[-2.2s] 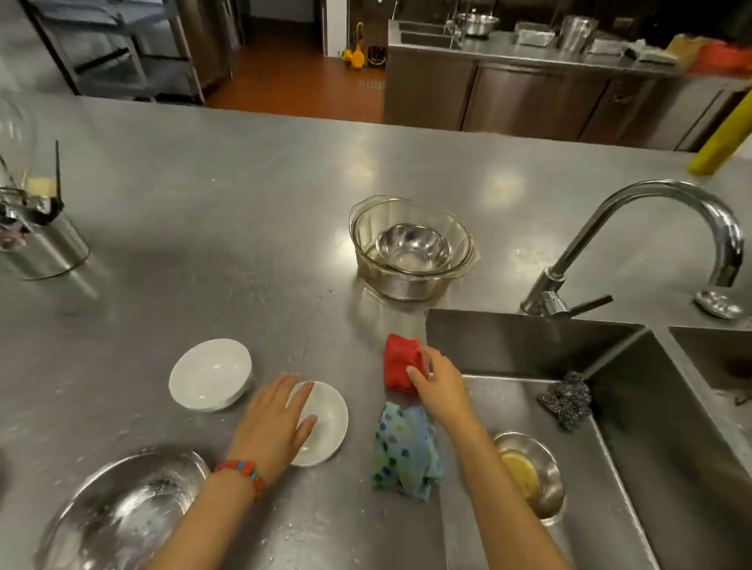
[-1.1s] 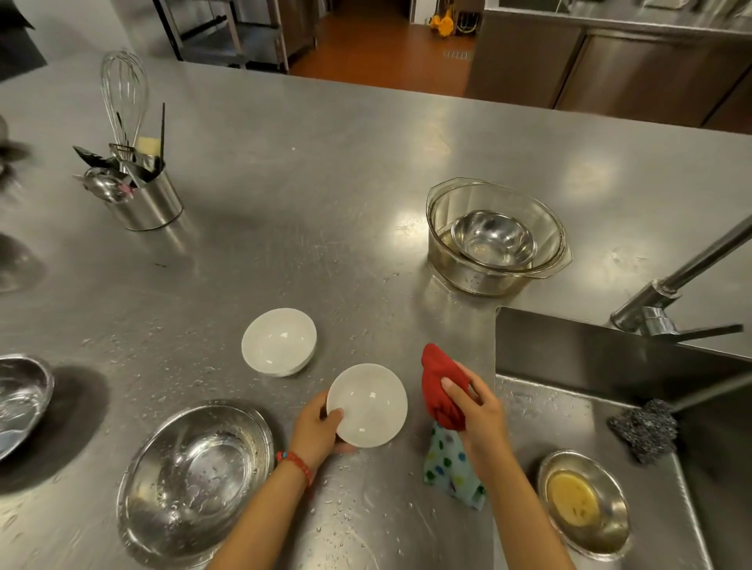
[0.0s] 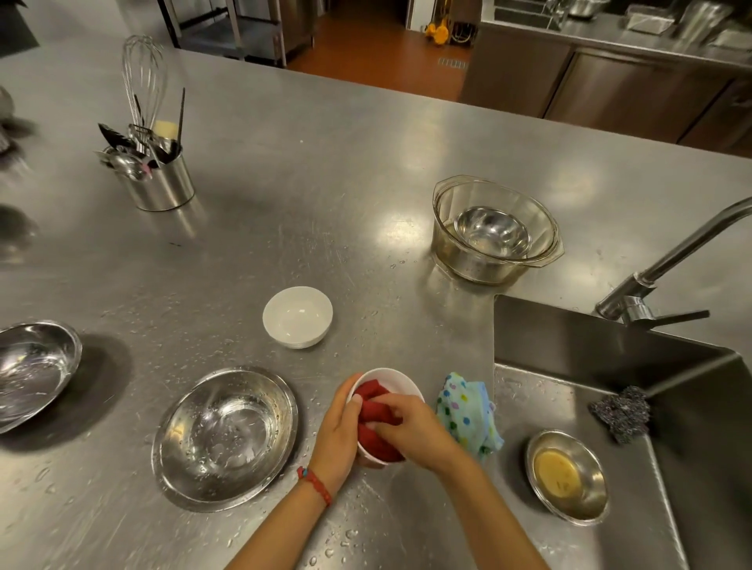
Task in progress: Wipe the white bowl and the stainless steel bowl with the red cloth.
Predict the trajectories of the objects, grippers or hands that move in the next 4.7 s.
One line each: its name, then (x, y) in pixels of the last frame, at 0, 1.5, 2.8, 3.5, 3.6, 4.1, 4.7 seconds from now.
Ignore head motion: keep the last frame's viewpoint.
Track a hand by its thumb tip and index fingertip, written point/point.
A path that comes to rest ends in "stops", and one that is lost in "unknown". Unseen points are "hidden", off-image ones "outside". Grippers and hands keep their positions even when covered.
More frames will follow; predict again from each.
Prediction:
red cloth: (377, 420) (412, 410) (332, 343) (316, 319) (317, 329) (297, 337) (279, 365)
small white bowl: (387, 414) (378, 416) (368, 414) stops
small white bowl: (297, 316) (297, 316) (297, 315) (295, 326) (295, 331) (279, 333) (281, 354)
left hand: (358, 393)/(371, 375) (352, 387)/(364, 377) (278, 309)/(285, 304) (280, 314)/(289, 310) (282, 317)/(293, 305) (264, 315)/(278, 300) (266, 332)/(284, 317)
right hand: (366, 423)/(357, 405) (406, 406)/(414, 384) (330, 337)/(343, 322) (304, 322)/(322, 306) (302, 335)/(316, 326) (291, 336)/(292, 328) (270, 356)/(275, 356)

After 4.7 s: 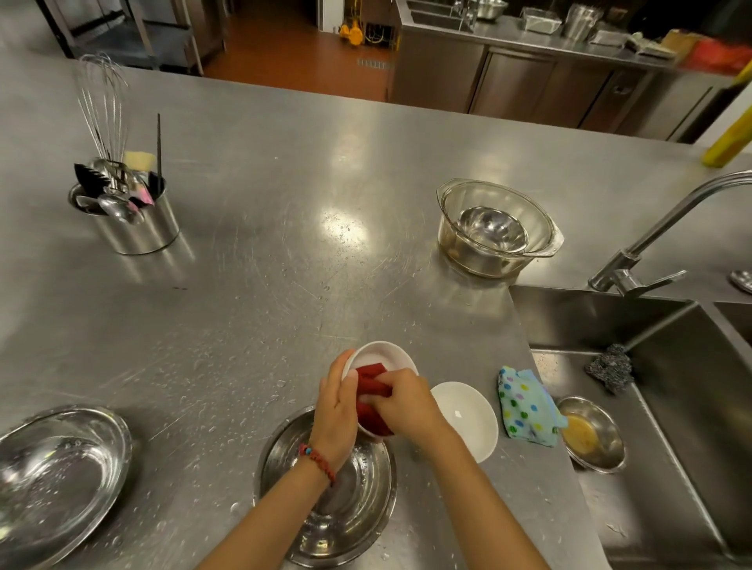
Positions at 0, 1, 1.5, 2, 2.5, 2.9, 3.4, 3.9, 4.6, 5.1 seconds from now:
red cloth: (372, 397) (440, 386) (369, 448) (330, 465) (340, 449) (294, 522) (301, 550) (307, 482) (322, 459) (345, 429)
small white bowl: (380, 385) (377, 359) stops
stainless steel bowl: (327, 485) (327, 485) (327, 485) (329, 482) (328, 488) (332, 498) (336, 509) (344, 511) (343, 507) (344, 518)
left hand: (352, 366)/(363, 347) (348, 337)/(343, 337) (263, 437)/(258, 432) (261, 466)/(275, 486) (262, 473)/(272, 502) (262, 472)/(280, 483) (265, 472)/(262, 508) (272, 479)/(275, 511) (274, 482)/(276, 517) (275, 491)/(277, 526)
right hand: (363, 389)/(363, 389) (437, 377)/(442, 366) (359, 444)/(365, 421) (320, 480)/(324, 446) (339, 457)/(341, 434) (285, 530)/(279, 507) (291, 551)/(282, 532) (296, 482)/(304, 464) (319, 447)/(327, 441) (340, 433)/(349, 412)

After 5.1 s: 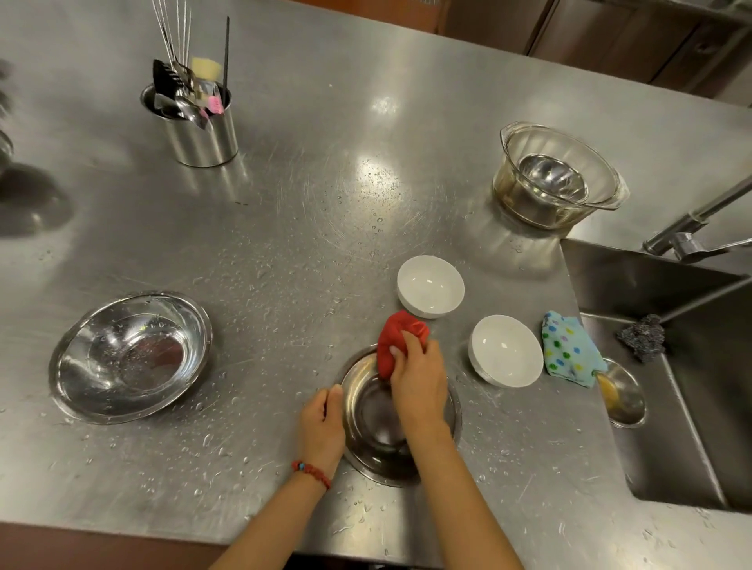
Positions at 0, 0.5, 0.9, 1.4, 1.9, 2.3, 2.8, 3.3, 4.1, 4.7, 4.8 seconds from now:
red cloth: (401, 342) (452, 424) (386, 444) (366, 458) (207, 402) (139, 356) (117, 360) (160, 363) (101, 399) (95, 392) (115, 358)
stainless steel bowl: (130, 357) (130, 357) (130, 357) (130, 357) (130, 357) (130, 357) (134, 367) (136, 358) (120, 367) (128, 377) (133, 375)
left hand: (334, 385)/(339, 411) (333, 384)/(338, 416) (332, 397)/(335, 428) (291, 433)/(286, 414) (103, 407)/(100, 377) (63, 355)/(66, 335) (72, 342)/(61, 366) (70, 335)/(54, 364) (64, 332)/(25, 364) (72, 334)/(35, 367) (77, 336)/(39, 368)
right hand: (397, 344)/(404, 328) (447, 424)/(459, 410) (382, 442)/(395, 425) (364, 451)/(372, 432) (197, 397)/(219, 375) (128, 353)/(153, 332) (98, 369)/(115, 343) (148, 368)/(161, 349) (93, 403)/(96, 391) (83, 385)/(86, 374) (106, 354)/(114, 341)

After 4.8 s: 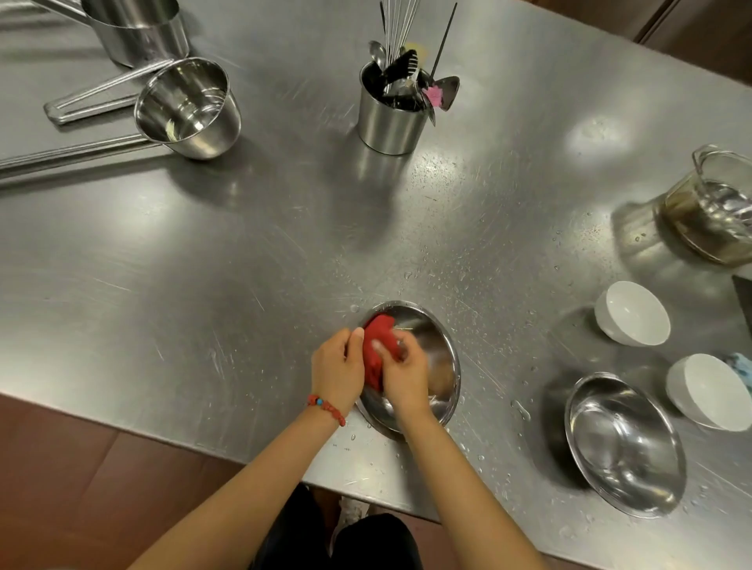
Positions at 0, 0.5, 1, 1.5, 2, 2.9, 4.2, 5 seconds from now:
red cloth: (380, 349) (385, 300) (453, 336) (420, 394) (408, 396) outside outside (731, 305)
stainless steel bowl: (405, 369) (410, 364) (407, 365) (406, 366) (388, 361) stops
left hand: (357, 326)/(350, 356) (359, 327)/(358, 354) (357, 326)/(356, 358) (353, 333)/(356, 367) (341, 354)/(336, 371) (661, 562)/(644, 502) outside/(729, 330) (715, 342)/(700, 317)
right hand: (372, 344)/(377, 332) (385, 306)/(388, 287) (458, 334)/(464, 325) (418, 397)/(422, 380) (403, 394)/(415, 373) outside outside (743, 309)/(744, 295)

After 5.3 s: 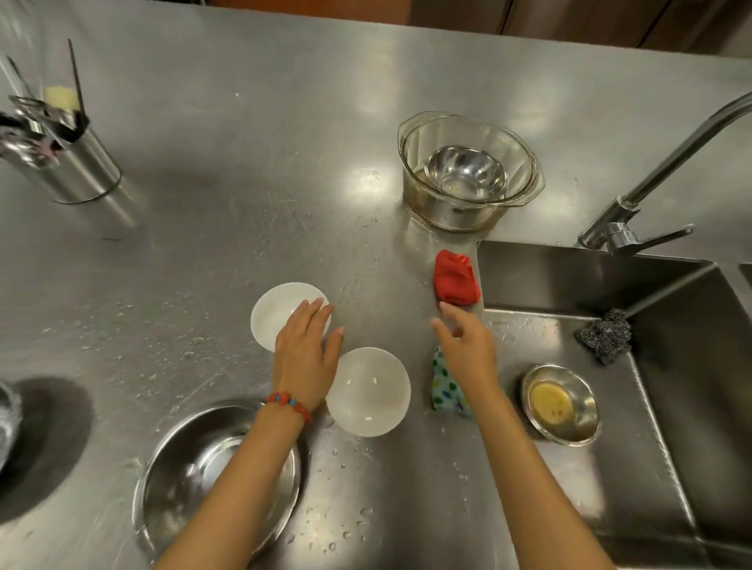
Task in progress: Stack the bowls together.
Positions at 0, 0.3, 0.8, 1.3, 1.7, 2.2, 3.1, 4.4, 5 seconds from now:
small white bowl: (368, 391) (368, 391) (364, 395) (338, 402) (240, 448) (210, 483) (214, 495) (39, 501) outside
small white bowl: (289, 316) (289, 316) (287, 320) (279, 315) (170, 343) (145, 436) (209, 477) (39, 476) outside
stainless steel bowl: (217, 484) (217, 484) (217, 484) (217, 484) (217, 484) (217, 484) (217, 484) (37, 520) outside
left hand: (338, 328)/(329, 307) (276, 329)/(263, 306) (266, 335)/(261, 317) (251, 335)/(249, 314) (130, 370)/(134, 342) (99, 467)/(106, 429) (160, 489)/(169, 450) outside outside
right hand: (433, 320)/(440, 303) (399, 384)/(403, 370) (390, 409)/(395, 387) (370, 411)/(376, 389) (279, 441)/(281, 408) (244, 463)/(245, 433) (282, 448)/(268, 460) (137, 435)/(127, 440) (7, 416)/(10, 430)

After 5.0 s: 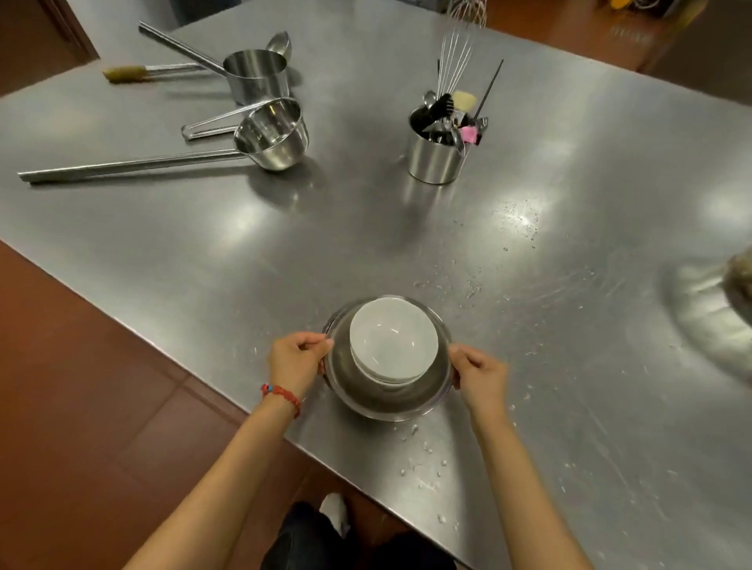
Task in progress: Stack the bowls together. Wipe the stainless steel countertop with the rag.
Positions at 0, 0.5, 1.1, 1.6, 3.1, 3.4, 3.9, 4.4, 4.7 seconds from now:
small white bowl: (392, 350) (383, 347) (357, 272) (343, 248) hidden hidden hidden hidden hidden
small white bowl: (394, 338) (383, 340) (359, 265) (346, 243) hidden hidden hidden hidden hidden
stainless steel bowl: (388, 360) (379, 355) (351, 276) (333, 246) (402, 288) hidden hidden hidden hidden
left hand: (329, 341)/(328, 338) (324, 340)/(325, 342) (303, 264)/(304, 264) (296, 237)/(297, 237) (576, 533)/(601, 501) (645, 516)/(671, 482) outside/(729, 475) outside/(703, 460) (744, 464)/(669, 445)
right hand: (447, 349)/(442, 360) (435, 349)/(428, 353) (407, 281)/(399, 291) (389, 263)/(380, 272) outside outside outside outside outside

